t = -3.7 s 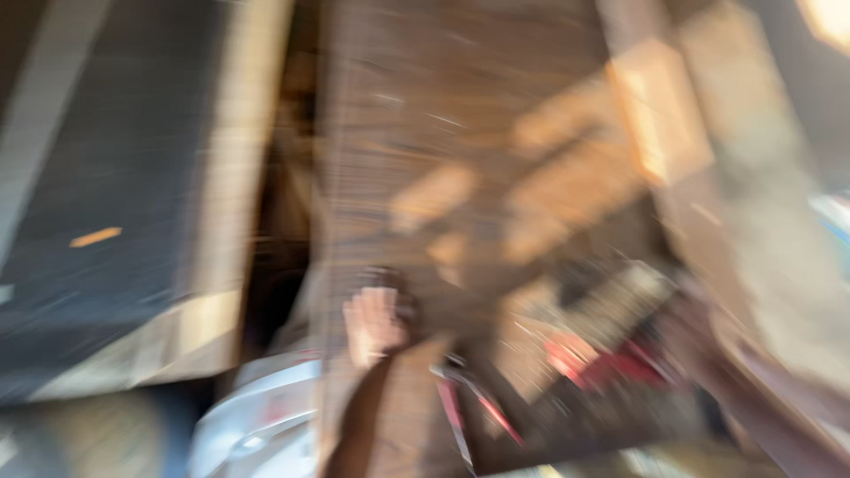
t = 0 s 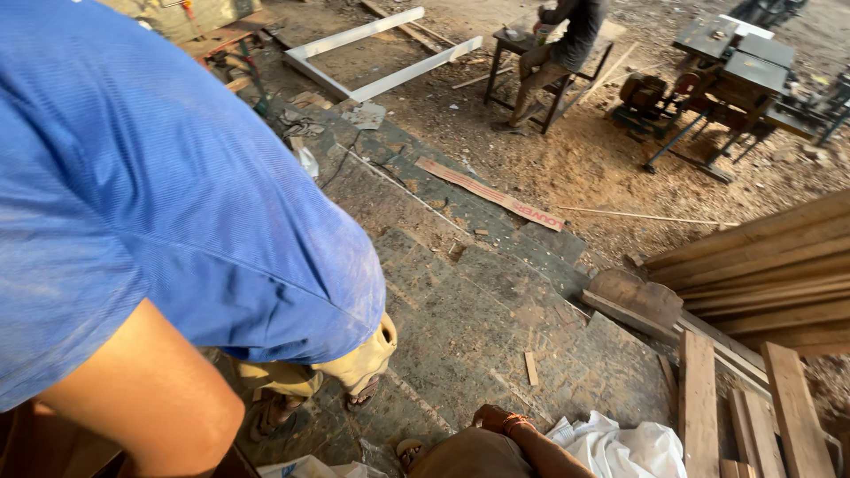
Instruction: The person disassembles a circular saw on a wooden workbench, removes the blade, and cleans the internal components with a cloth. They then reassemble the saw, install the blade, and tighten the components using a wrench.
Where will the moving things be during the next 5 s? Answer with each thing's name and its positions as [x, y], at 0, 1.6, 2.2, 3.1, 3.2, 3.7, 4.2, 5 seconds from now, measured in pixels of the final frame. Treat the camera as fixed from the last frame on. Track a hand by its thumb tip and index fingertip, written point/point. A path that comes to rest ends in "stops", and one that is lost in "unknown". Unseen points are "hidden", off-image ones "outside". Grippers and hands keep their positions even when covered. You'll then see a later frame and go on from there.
red circular saw: [163, 471] [163, 471] [163, 471] [163, 471] [163, 471] outside outside outside
right hand: [460, 435]/[455, 430] [227, 411]/[203, 411] outside [201, 392]/[202, 397] [180, 394]/[180, 396] [161, 398]/[156, 402] [167, 400]/[162, 406] [151, 399]/[138, 403]

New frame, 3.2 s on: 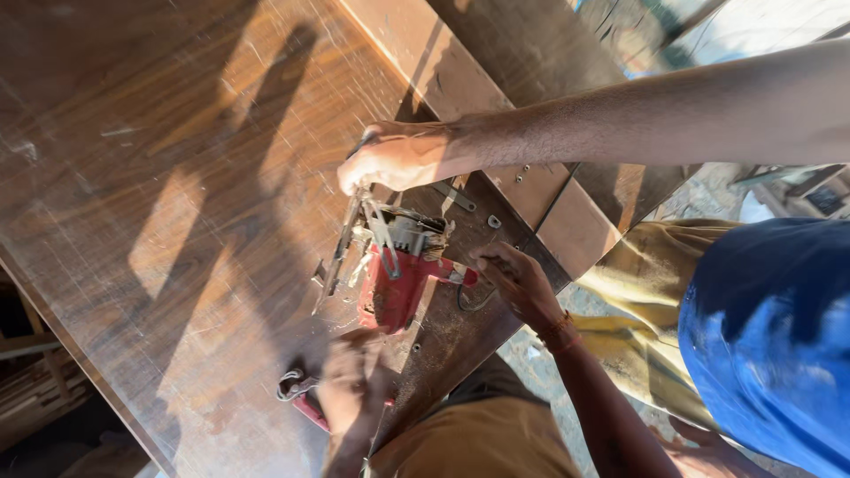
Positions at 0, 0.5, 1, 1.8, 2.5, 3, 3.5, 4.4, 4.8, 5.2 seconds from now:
red circular saw: [392, 266] [418, 231] [423, 237] [429, 221] [427, 227] [437, 209] [422, 232] [421, 260] [434, 245] [439, 243]
left hand: [376, 348]/[367, 339] [469, 247]/[428, 234] [455, 254]/[394, 233] [453, 249]/[413, 232] [447, 259]/[414, 240] [461, 244]/[383, 231] [443, 249]/[409, 248] [448, 277]/[395, 260] [453, 262]/[417, 243] [470, 253]/[443, 238]
right hand: [481, 269]/[475, 263] [472, 249]/[464, 239] [466, 246]/[459, 241] [472, 245]/[464, 231] [471, 248]/[466, 231] [472, 243]/[462, 222] [465, 267]/[452, 239] [503, 236]/[500, 230] [505, 196]/[502, 186] [458, 228]/[453, 214]

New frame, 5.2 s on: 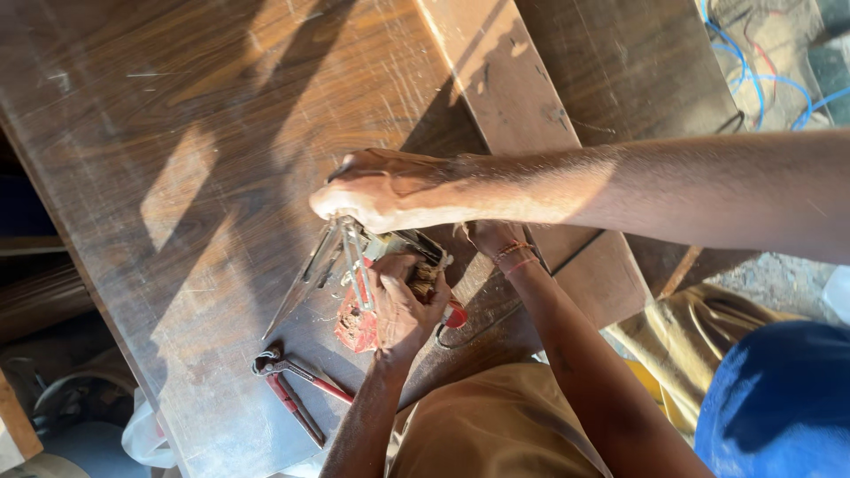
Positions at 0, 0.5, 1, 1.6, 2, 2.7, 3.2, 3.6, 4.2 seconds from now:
red circular saw: [372, 281] [355, 286] [369, 290] [374, 292] [368, 293] [366, 290] [362, 284] [363, 276] [374, 271]
flat metal ring wrench: hidden [471, 245] hidden hidden hidden [471, 247] [484, 257] [485, 246] [485, 246]
left hand: [436, 271]/[403, 255] [435, 275]/[401, 250] [444, 279]/[388, 264] [436, 290]/[402, 262] [447, 280]/[396, 259] [441, 278]/[400, 255] [433, 269]/[396, 247] [440, 271]/[402, 246] [444, 268]/[402, 244]
right hand: [460, 214]/[459, 197] [476, 245]/[480, 239] [444, 286]/[440, 271] [422, 303]/[409, 282] [469, 298]/[467, 285] [486, 248]/[492, 230] [523, 259]/[522, 242] [521, 292]/[525, 279] [508, 277]/[519, 272]

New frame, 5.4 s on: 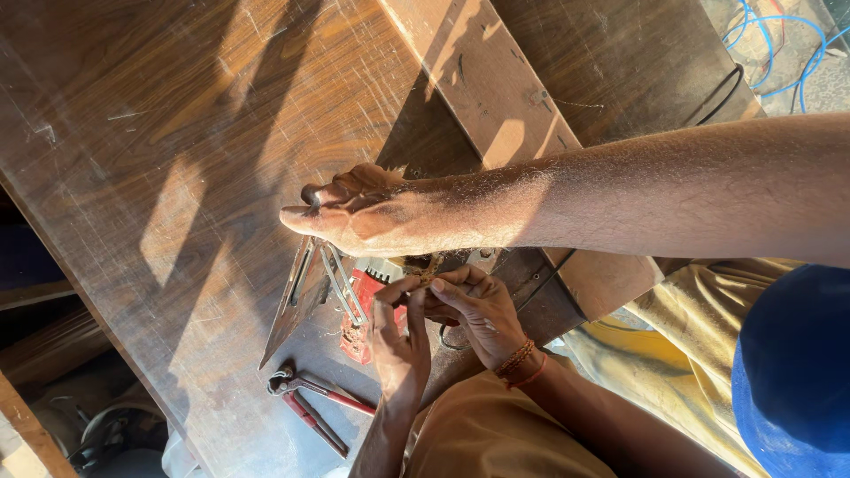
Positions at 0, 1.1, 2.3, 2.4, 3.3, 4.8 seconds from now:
red circular saw: [361, 295] [378, 285] [385, 280] [383, 278] [395, 287] [394, 285]
left hand: [413, 298]/[404, 288] [395, 254]/[375, 243] [394, 254]/[377, 267] [390, 252]/[374, 265] [393, 255]/[371, 249] [387, 261]/[367, 250]
right hand: [440, 286]/[439, 285] [457, 260]/[451, 262] [462, 263]/[455, 265] [462, 261]/[456, 262] [443, 266]/[442, 259] [439, 272]/[446, 268]

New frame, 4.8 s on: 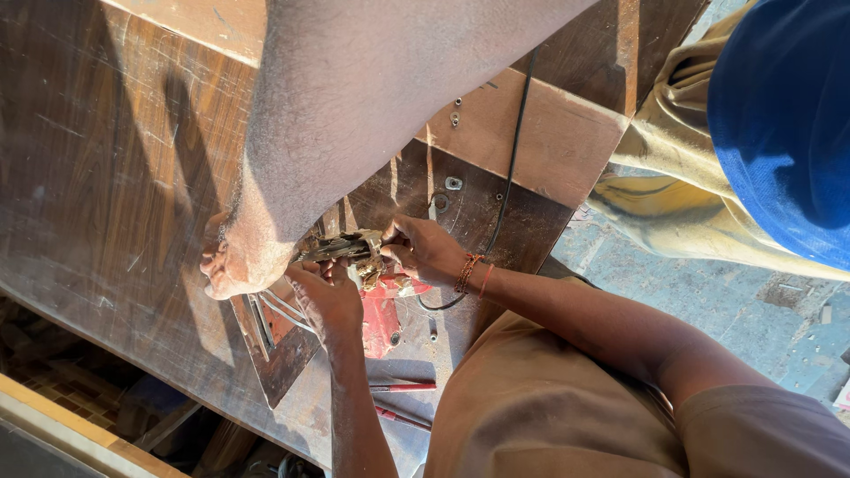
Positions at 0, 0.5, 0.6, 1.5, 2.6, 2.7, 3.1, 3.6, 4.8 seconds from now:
red circular saw: [356, 281] [356, 280] [358, 279] [359, 284] [342, 285] [339, 289] [334, 288] [338, 286] [335, 310]
left hand: [340, 265]/[315, 265] [339, 262]/[315, 271] [340, 265]/[317, 272] [343, 277]/[326, 279] [364, 285]/[326, 279] [382, 279]/[328, 279] [378, 260]/[321, 263] [384, 254]/[326, 263] [383, 268]/[315, 279]
right hand: [385, 250]/[393, 242] [384, 247]/[394, 240] [386, 246]/[394, 238] [390, 247]/[388, 240] [397, 244]/[398, 239] [412, 234]/[412, 229] [420, 222]/[420, 219] [396, 234]/[395, 227] [397, 240]/[352, 235]

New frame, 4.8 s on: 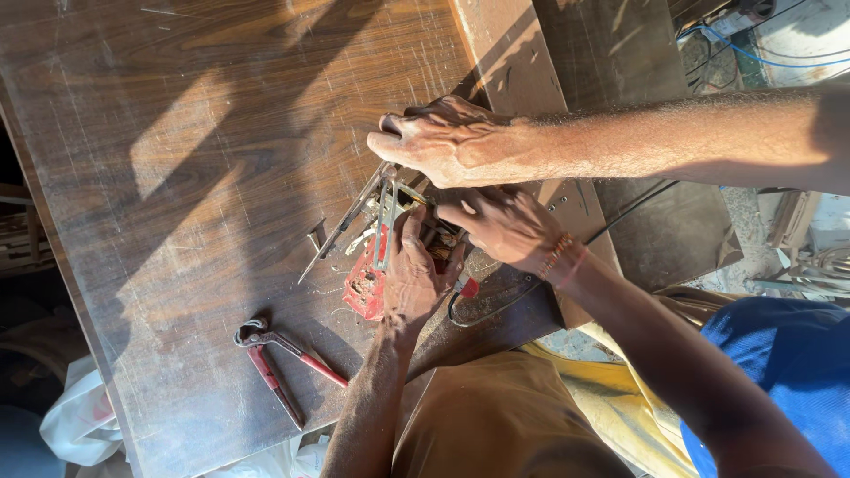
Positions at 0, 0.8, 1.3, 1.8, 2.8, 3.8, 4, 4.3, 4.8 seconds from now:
red circular saw: [392, 246] [397, 253] [397, 249] [399, 254] [400, 259] [405, 246] [412, 253] [430, 242] [403, 243]
flat metal ring wrench: [493, 244] [493, 244] [493, 244] [493, 244] [493, 244] [493, 244] [489, 244] [484, 245] [474, 246]
left hand: [459, 247]/[415, 208] [457, 253]/[405, 198] [460, 254]/[413, 200] [465, 258]/[411, 216] [468, 260]/[423, 214] [474, 253]/[421, 206] [479, 248]/[424, 208] [453, 234]/[416, 205] [371, 190]/[384, 189]
right hand: [469, 235]/[447, 201] [482, 277]/[495, 236] [467, 272]/[466, 239] [478, 251]/[479, 230] [484, 272]/[474, 246] [494, 263]/[486, 246] [505, 251]/[497, 237] [508, 243]/[501, 232] [516, 237]/[509, 226]

